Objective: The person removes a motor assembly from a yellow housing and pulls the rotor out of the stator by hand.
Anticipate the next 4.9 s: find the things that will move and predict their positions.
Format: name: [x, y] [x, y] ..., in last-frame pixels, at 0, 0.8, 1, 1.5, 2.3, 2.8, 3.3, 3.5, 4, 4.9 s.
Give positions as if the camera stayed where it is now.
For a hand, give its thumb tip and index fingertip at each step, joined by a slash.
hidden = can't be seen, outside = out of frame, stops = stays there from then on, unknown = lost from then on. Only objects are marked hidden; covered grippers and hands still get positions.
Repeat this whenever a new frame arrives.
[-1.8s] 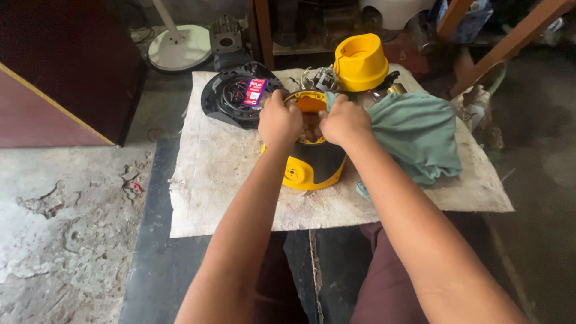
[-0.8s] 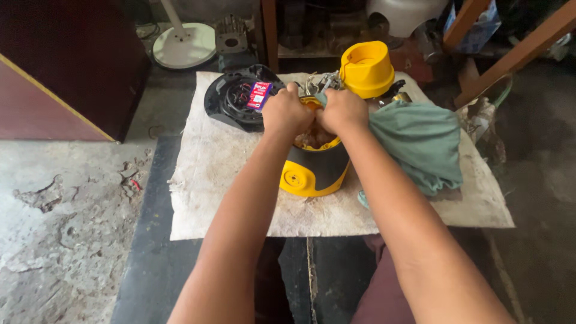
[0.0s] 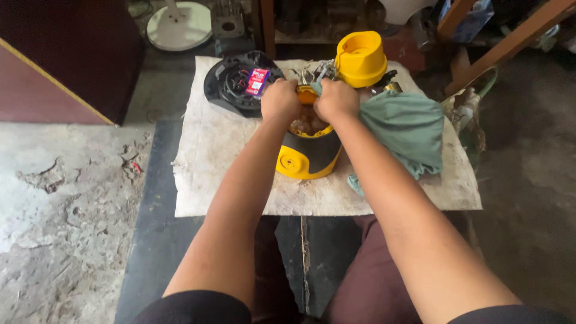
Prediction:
left hand: [293, 98]/[296, 90] [293, 95]/[299, 85] [295, 95]/[302, 79] [296, 95]/[304, 79] [296, 90]/[302, 80] [292, 86]/[292, 88] [296, 85]/[299, 86] [294, 86]/[297, 87] [296, 85]/[300, 84] [296, 100]/[302, 87]
right hand: [323, 101]/[325, 91] [318, 97]/[328, 78] [319, 98]/[329, 74] [318, 103]/[319, 86] [329, 107]/[334, 94] [326, 119]/[338, 98] [323, 108]/[326, 85] [319, 107]/[341, 103] [322, 91]/[318, 78] [324, 111]/[326, 85]

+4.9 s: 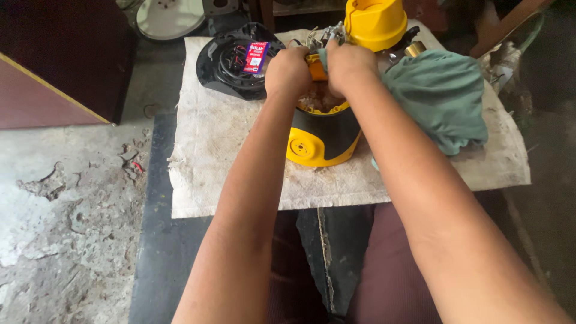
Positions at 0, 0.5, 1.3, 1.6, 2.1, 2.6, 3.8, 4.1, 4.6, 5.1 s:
black and yellow housing: [322, 118] [327, 112] [327, 112] [324, 110] [323, 115] [324, 108] [324, 109] [318, 105] [223, 3] [244, 55]
left hand: [303, 70]/[308, 54] [303, 67]/[311, 50] [300, 63]/[294, 35] [299, 65]/[295, 37] [307, 69]/[302, 19] [319, 69]/[325, 27] [304, 67]/[309, 54] [308, 56]/[321, 37] outside [226, 21]/outside
right hand: [336, 79]/[337, 48] [368, 56]/[351, 60] [356, 54]/[343, 64] [361, 68]/[344, 81] [317, 34]/[313, 47] [360, 61]/[348, 59] [378, 89]/[379, 78] [374, 93]/[377, 84] [375, 94]/[377, 91] [375, 93]/[377, 89]

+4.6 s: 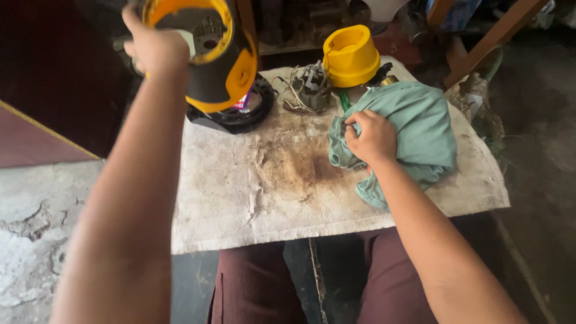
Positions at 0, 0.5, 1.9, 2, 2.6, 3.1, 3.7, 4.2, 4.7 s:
black and yellow housing: [205, 50] [225, 94] [216, 94] stops
motor stator with wires: [308, 93] [308, 93] [317, 81] [316, 85] [299, 132] [294, 139] [290, 137] [297, 134] [289, 127]
metal motor end bracket: [316, 76] [316, 76] [318, 72] [318, 74] [319, 80] [319, 80] [319, 80] [333, 101] [331, 95]
left hand: [165, 41]/[127, 4] [207, 65]/[169, 45] [317, 105]/[318, 94] [313, 109]/[315, 95] [292, 159]/[294, 146] [296, 163]/[276, 110] [298, 168]/[280, 116] [297, 160]/[287, 120] [296, 154]/[283, 115]
right hand: [349, 126]/[351, 123] [348, 125]/[350, 122] [351, 125]/[353, 121] [350, 125]/[352, 121] [347, 125]/[349, 122] [346, 127]/[348, 124] [319, 117]/[313, 90] [319, 111]/[320, 102] [328, 106]/[330, 95]

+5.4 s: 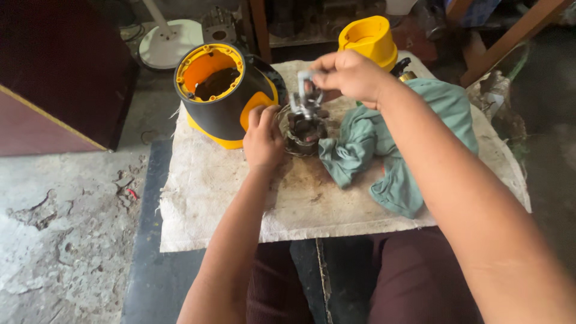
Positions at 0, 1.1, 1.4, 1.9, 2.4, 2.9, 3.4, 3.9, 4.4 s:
motor stator with wires: [305, 134] [303, 135] [304, 136] [302, 126] [301, 125] [341, 79] [314, 91] [303, 126] [298, 132]
metal motor end bracket: [307, 95] [304, 120] [311, 124] [380, 95] [379, 94] [383, 94] [375, 100] stops
left hand: [275, 124]/[277, 108] [284, 136]/[282, 119] [286, 131]/[281, 123] [319, 167]/[337, 145] [331, 136]/[329, 128] [334, 91]/[359, 30] [324, 91]/[290, 72] [313, 135]/[283, 99] [309, 142]/[281, 112]
right hand: [315, 79]/[307, 77] [321, 124]/[293, 97] [326, 125]/[318, 107] [377, 106]/[371, 105] [375, 103]/[368, 105] [379, 104]/[371, 106] [379, 104]/[363, 108] [374, 106]/[363, 108] [377, 104]/[368, 102]

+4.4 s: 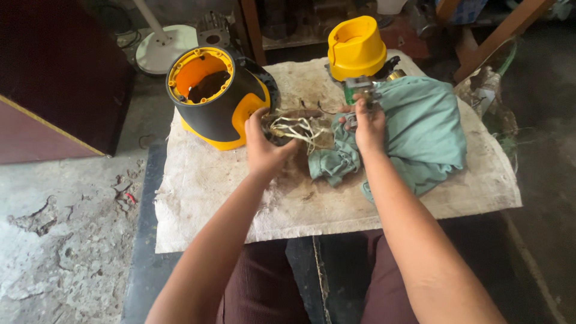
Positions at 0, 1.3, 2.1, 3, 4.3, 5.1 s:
motor stator with wires: [284, 131] [295, 132] [300, 132] [295, 133] stops
metal motor end bracket: [360, 98] [361, 99] [361, 101] [358, 103] [337, 104] [369, 93]
left hand: [295, 141]/[267, 112] [284, 109]/[280, 105] [264, 98]/[263, 80] [246, 151]/[242, 130] [229, 126]/[243, 153] [270, 123]/[281, 104]
right hand: [363, 102]/[355, 101] [368, 101]/[355, 101] [361, 102]/[352, 103] [358, 103]/[350, 100] [332, 119]/[341, 101] [379, 98]/[368, 95]

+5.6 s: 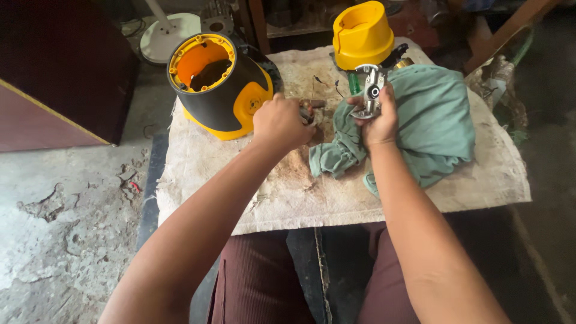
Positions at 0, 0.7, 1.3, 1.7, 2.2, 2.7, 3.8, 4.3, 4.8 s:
motor stator with wires: [301, 119] [298, 121] [302, 122] [300, 117] [302, 113] [302, 117] [291, 119] [287, 121] [285, 120]
metal motor end bracket: [371, 91] [360, 98] [358, 92] [352, 92] [352, 89] [348, 92] [311, 98] [298, 99] [298, 102]
left hand: [307, 129]/[293, 116] [270, 110]/[264, 100] [282, 139]/[275, 116] [308, 141]/[277, 116] [300, 131]/[280, 98] [310, 176]/[313, 175] [305, 139]/[281, 101] [302, 138]/[269, 99] [305, 139]/[279, 99]
right hand: [387, 87]/[373, 82] [377, 91]/[362, 82] [359, 95]/[361, 75] [356, 95]/[355, 77] [351, 97]/[357, 75] [343, 100]/[352, 79] [304, 115]/[310, 89] [291, 112]/[293, 88] [298, 116]/[304, 81]

